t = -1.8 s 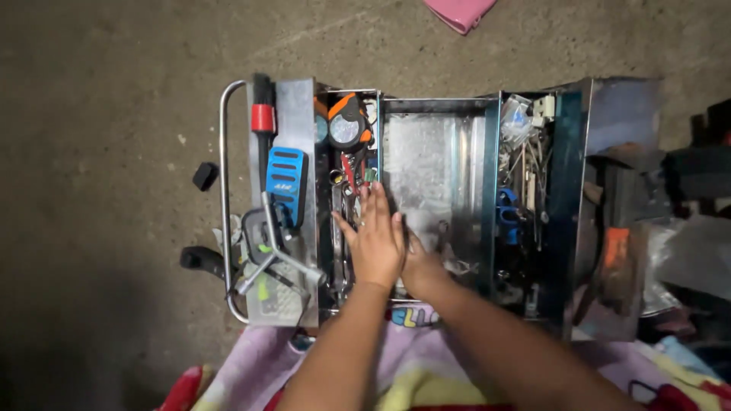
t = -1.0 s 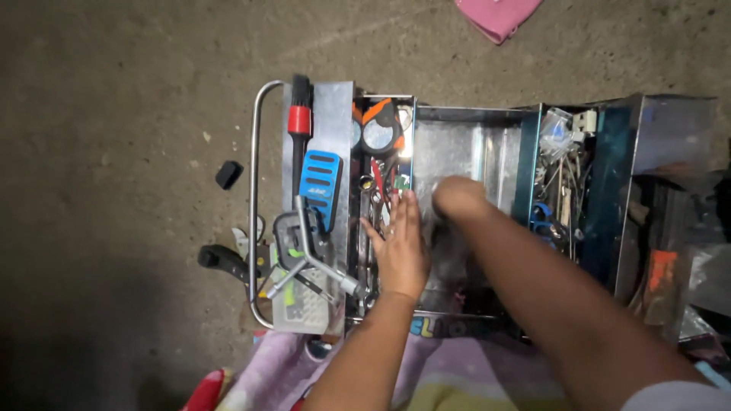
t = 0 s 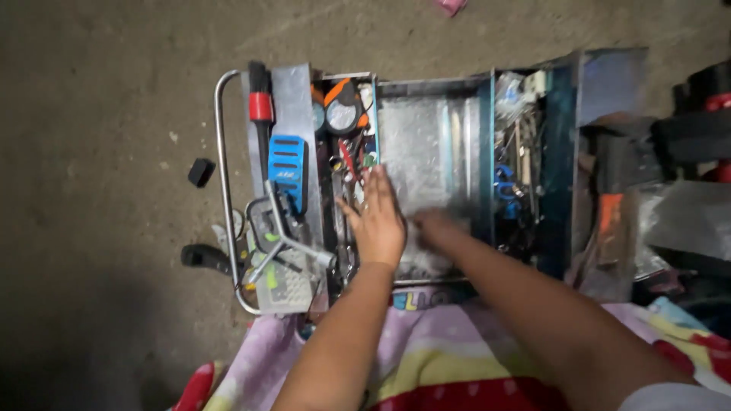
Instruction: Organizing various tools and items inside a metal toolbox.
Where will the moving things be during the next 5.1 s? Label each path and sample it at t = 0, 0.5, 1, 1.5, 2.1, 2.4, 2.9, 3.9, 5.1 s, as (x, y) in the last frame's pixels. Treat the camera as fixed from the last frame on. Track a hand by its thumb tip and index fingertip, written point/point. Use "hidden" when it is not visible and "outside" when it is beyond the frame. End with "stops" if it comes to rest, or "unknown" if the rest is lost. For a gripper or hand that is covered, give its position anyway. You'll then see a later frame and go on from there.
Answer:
gray cleaning rag: (434, 242) (415, 130) (435, 230) (435, 140) (419, 257) (421, 144) (438, 245) (432, 299) (432, 299)
left hand: (388, 208)/(377, 171) (397, 198)/(373, 168) (402, 195)/(374, 165) (396, 191)/(376, 161) (405, 194)/(379, 163) (407, 192)/(378, 162) (410, 192)/(378, 162) (416, 229)/(422, 221) (215, 177)/(251, 118)
right hand: (422, 221)/(413, 193) (386, 169)/(398, 109) (408, 233)/(411, 215) (431, 155)/(434, 135) (405, 212)/(403, 208) (409, 168)/(423, 138) (407, 244)/(401, 222) (434, 236)/(436, 213) (319, 175)/(293, 132)

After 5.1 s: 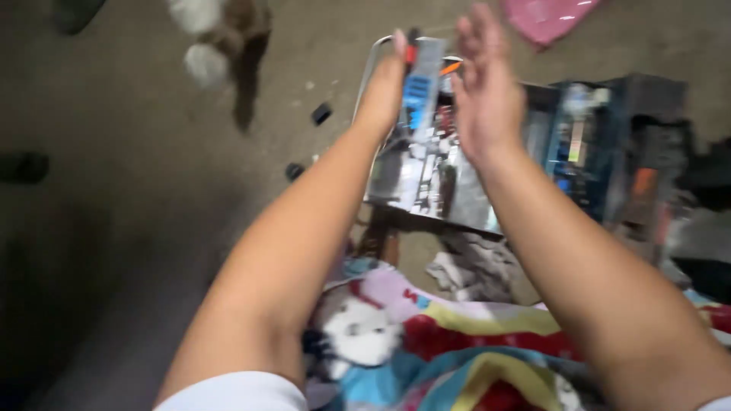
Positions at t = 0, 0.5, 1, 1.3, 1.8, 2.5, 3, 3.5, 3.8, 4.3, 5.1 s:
red-handled claw hammer: (657, 231) (657, 231) (657, 231) (657, 231) (635, 230) outside (533, 119) (490, 147) (500, 139) (517, 128) (517, 128)
left hand: (409, 47)/(416, 45) (390, 106)/(390, 109) (529, 176)/(531, 159) (599, 197)/(606, 158) (616, 205)/(638, 159) (554, 184)/(549, 147) (475, 154)/(480, 161) (467, 194)/(472, 195) (482, 193)/(481, 195) (490, 175)/(487, 165) (647, 237)/(680, 207)
right hand: (471, 52)/(453, 41) (442, 84)/(435, 91) (554, 129)/(547, 128) (659, 211)/(656, 210) (594, 261)/(610, 262) (688, 207)/(704, 222) (511, 158)/(506, 167) (476, 171)/(476, 180) (478, 170)/(498, 165) (506, 136)/(509, 123) (586, 252)/(588, 239)

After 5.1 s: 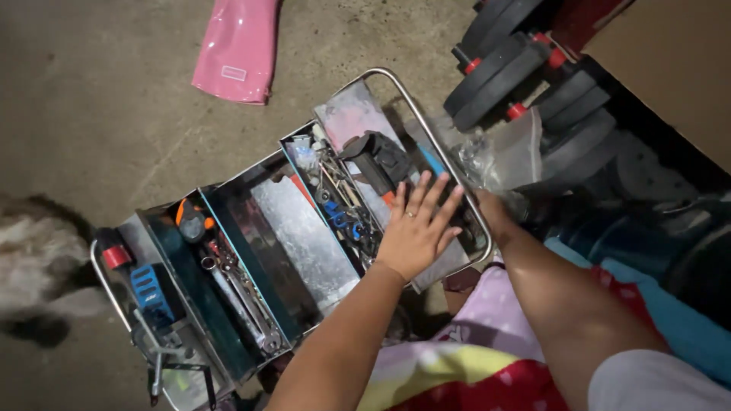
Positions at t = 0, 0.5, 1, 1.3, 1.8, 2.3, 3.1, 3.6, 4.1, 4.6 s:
blue-handled claw hammer: (439, 168) (444, 166) (466, 143) (430, 140) (265, 267) (292, 229) (277, 207) (277, 207) (277, 207) hidden
clear plastic bag with green label: (450, 186) (450, 186) (450, 186) (450, 186) (450, 186) (450, 186) (450, 186) (450, 186) (476, 174) (254, 303)
left hand: (458, 230)/(457, 190) (462, 223)/(465, 185) (460, 220)/(448, 182) (423, 194)/(408, 172) (321, 249)/(319, 242) (348, 245)/(341, 234) (322, 224)/(318, 213) (328, 229)/(303, 202) (327, 204)/(282, 181) (314, 230)/(300, 207)
right hand: (468, 210)/(462, 196) (456, 200)/(467, 188) (477, 157)/(479, 171) (454, 152)/(454, 161) (327, 271)/(335, 259) (344, 241)/(350, 242) (371, 177)/(357, 165) (470, 198)/(458, 205) (485, 166)/(479, 167) (342, 274)/(333, 264)

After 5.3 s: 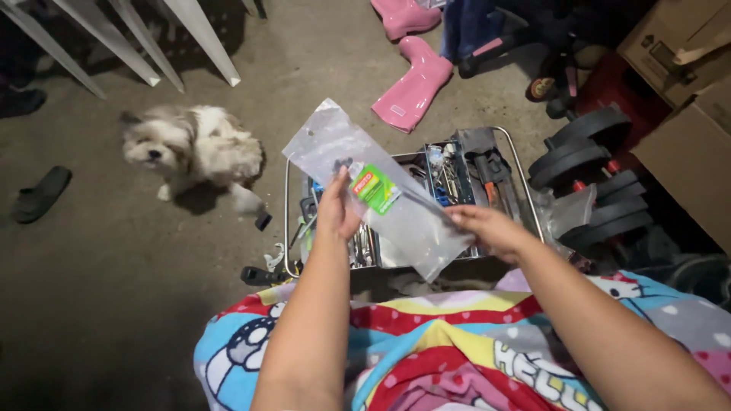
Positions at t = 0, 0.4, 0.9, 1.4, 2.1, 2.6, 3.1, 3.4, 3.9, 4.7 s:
clear plastic bag with green label: (377, 192) (368, 199) (381, 194) (387, 191) (389, 183) (400, 201) (417, 223) (411, 209) (421, 174) (431, 159)
left hand: (344, 168)/(354, 159) (348, 177)/(358, 170) (379, 175)/(385, 171) (395, 199)/(403, 191) (409, 202)/(410, 192) (408, 221)/(402, 202) (403, 209)/(402, 195) (406, 180)/(406, 175) (399, 186)/(405, 182) (429, 229)/(430, 226)
right hand: (453, 221)/(444, 217) (451, 229)/(444, 226) (449, 244)/(445, 241) (441, 246)/(437, 235) (428, 237)/(425, 233) (428, 192)/(433, 146) (425, 168)/(417, 163) (434, 150)/(443, 122) (443, 165)/(436, 167) (448, 170)/(440, 164)

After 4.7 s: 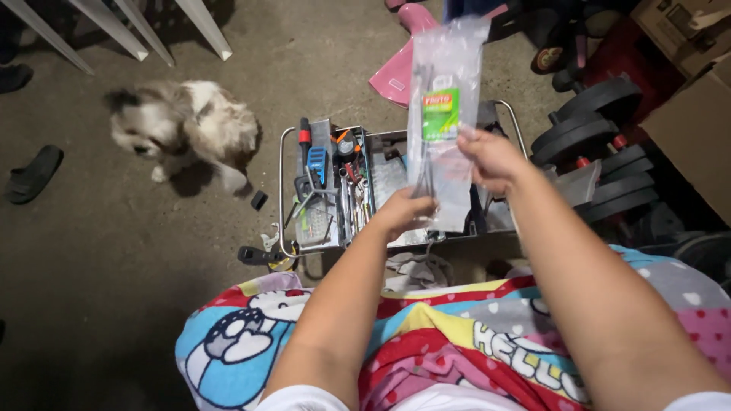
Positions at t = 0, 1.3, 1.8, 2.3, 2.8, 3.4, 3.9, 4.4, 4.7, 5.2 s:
clear plastic bag with green label: (442, 126) (441, 169) (440, 179) (429, 198) (410, 194) (397, 197) (395, 202) (397, 201) (396, 202) (375, 198)
left hand: (437, 203)/(438, 200) (424, 162)/(419, 125) (413, 151)/(401, 152) (401, 152)/(396, 153) (391, 204)/(382, 194) (404, 232)/(406, 222) (405, 255)/(404, 247) (413, 261)/(405, 237) (406, 242)/(406, 230) (451, 165)/(453, 148)
right hand: (459, 139)/(450, 133) (451, 152)/(450, 126) (449, 147)/(454, 142) (430, 172)/(427, 164) (417, 183)/(415, 171) (405, 191)/(406, 188) (388, 190)/(384, 168) (381, 189)/(380, 174) (386, 194)/(381, 184) (514, 147)/(512, 148)

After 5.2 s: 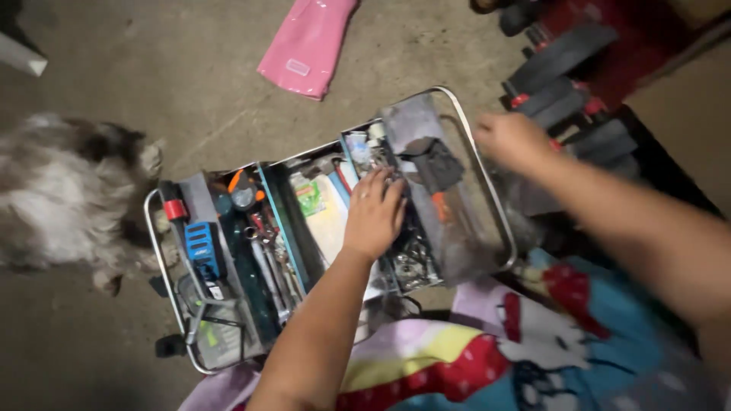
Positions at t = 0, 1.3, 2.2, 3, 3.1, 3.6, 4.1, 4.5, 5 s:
clear plastic bag with dark header card: hidden (532, 278) (371, 321) (352, 383) (367, 344) (351, 268) (329, 296) (266, 300) (325, 281)
left hand: (399, 204)/(397, 182) (446, 194)/(469, 189) (241, 333)/(271, 289) (350, 299)/(298, 237) (367, 296)/(327, 245) (341, 290)/(346, 261) (265, 313)/(272, 284) (220, 325)/(217, 304) (306, 296)/(314, 295)
right hand: (470, 147)/(467, 144) (625, 279)/(562, 251) (466, 311)/(448, 245) (349, 345)/(335, 335) (354, 352)/(330, 346) (372, 264)/(393, 212) (346, 241)/(350, 234) (280, 270)/(285, 266) (323, 262)/(326, 260)

